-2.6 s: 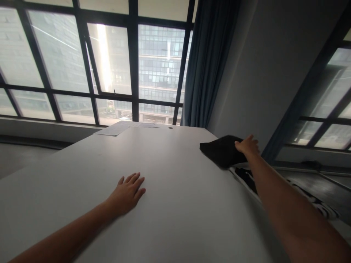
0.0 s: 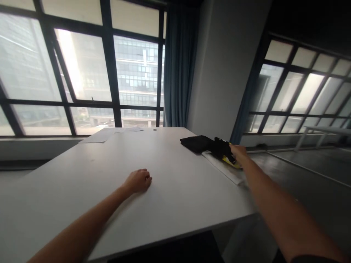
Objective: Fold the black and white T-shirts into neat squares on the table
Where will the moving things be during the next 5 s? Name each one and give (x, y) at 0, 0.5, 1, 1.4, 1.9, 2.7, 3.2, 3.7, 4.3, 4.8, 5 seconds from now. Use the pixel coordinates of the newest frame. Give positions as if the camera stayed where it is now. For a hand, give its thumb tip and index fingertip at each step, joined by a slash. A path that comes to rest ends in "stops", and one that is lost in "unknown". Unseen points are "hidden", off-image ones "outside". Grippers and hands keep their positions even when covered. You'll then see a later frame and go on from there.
black T-shirt with yellow and white graphic: (225, 152) (154, 161) (143, 162) (144, 182) (104, 135) (75, 169) (71, 174) (68, 178) stops
white T-shirt: (225, 169) (225, 169) (225, 169) (225, 169) (225, 169) (232, 165) (212, 163) (180, 159) (167, 165) (163, 174) (162, 179)
left hand: (151, 178)/(150, 182) (147, 171)/(147, 164) (107, 147)/(108, 149) (114, 143)/(125, 148) (69, 124)/(64, 115) (98, 166)/(92, 164) (98, 165)/(98, 162) (159, 176)/(158, 162) (157, 170)/(157, 165) (130, 154)/(128, 152) (139, 175)/(140, 160)
right hand: (225, 144)/(225, 148) (162, 141)/(163, 140) (164, 143)/(163, 140) (164, 186)/(156, 174) (151, 145)/(149, 131) (217, 161)/(224, 163) unknown

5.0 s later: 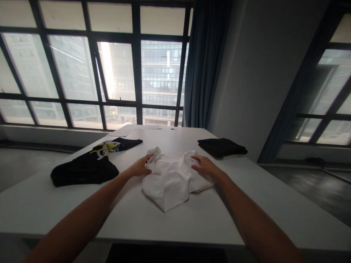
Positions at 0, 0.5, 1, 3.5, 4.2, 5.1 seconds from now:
white T-shirt: (173, 178) (180, 170) (173, 163) (103, 151) (94, 159) (94, 159)
plain black T-shirt: (222, 147) (222, 147) (222, 147) (221, 145) (195, 184) (173, 167)
left hand: (152, 169)/(154, 155) (160, 171)/(162, 161) (130, 148)/(132, 145) (121, 153)/(118, 152) (177, 174)/(175, 170) (150, 168)/(149, 156)
right hand: (194, 165)/(192, 158) (202, 153)/(201, 152) (222, 151)/(221, 152) (215, 158)/(216, 153) (187, 163)/(185, 148) (202, 174)/(200, 162)

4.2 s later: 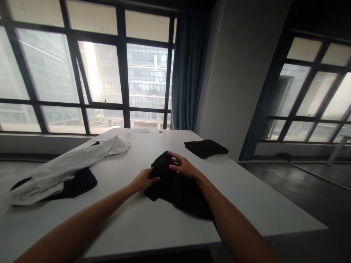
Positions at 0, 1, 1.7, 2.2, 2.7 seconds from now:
plain black T-shirt: (178, 186) (158, 170) (117, 142) (98, 150) (80, 158)
left hand: (161, 177)/(160, 173) (135, 173)/(134, 160) (111, 125)/(108, 123) unknown
right hand: (171, 166)/(169, 151) (187, 175)/(185, 163) (187, 163)/(187, 158) (187, 171)/(187, 166) (198, 160)/(199, 156)

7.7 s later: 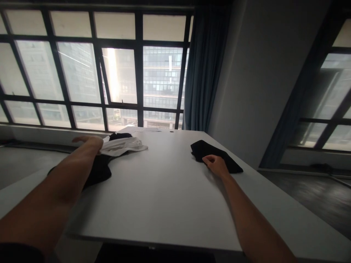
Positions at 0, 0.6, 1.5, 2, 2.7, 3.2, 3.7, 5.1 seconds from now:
black T-shirt with pink lettering: (216, 156) (203, 157) (165, 166) (158, 165) (160, 157) (161, 156) (164, 170) (107, 138)
right hand: (203, 158)/(204, 159) (202, 161)/(201, 158) (191, 174)/(191, 157) (182, 166)/(176, 158) (200, 154)/(199, 152) (212, 154)/(211, 149) unknown

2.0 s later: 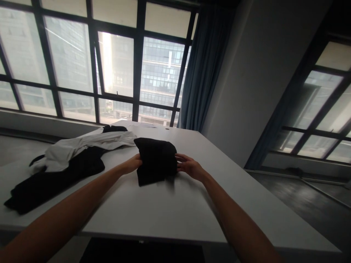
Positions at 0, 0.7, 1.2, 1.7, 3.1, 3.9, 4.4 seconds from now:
black T-shirt with pink lettering: (157, 160) (158, 153) (159, 151) (161, 165) (103, 130) (164, 165) (172, 162)
left hand: (145, 166)/(150, 163) (132, 147)/(135, 146) (119, 136)/(116, 130) (140, 167)/(140, 159) (113, 119)/(106, 124) (159, 168)/(161, 163) (139, 162)/(144, 148)
right hand: (180, 163)/(174, 155) (197, 152)/(196, 150) (208, 153)/(207, 148) unknown

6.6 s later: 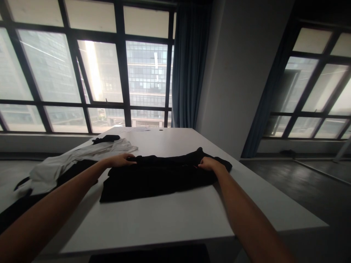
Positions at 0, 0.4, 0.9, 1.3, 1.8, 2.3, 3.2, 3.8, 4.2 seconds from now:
black T-shirt with pink lettering: (163, 176) (161, 178) (162, 165) (163, 167) (164, 163) (167, 180) (168, 176) (164, 167) (164, 165)
left hand: (136, 162)/(136, 161) (128, 156)/(129, 157) unknown
right hand: (198, 168)/(199, 167) (196, 164)/(193, 160) (191, 140)/(195, 133) (193, 154)/(195, 152) (212, 162)/(212, 163) (226, 169)/(229, 168) (185, 151)/(189, 149) (181, 144)/(185, 144) (197, 158)/(200, 154)

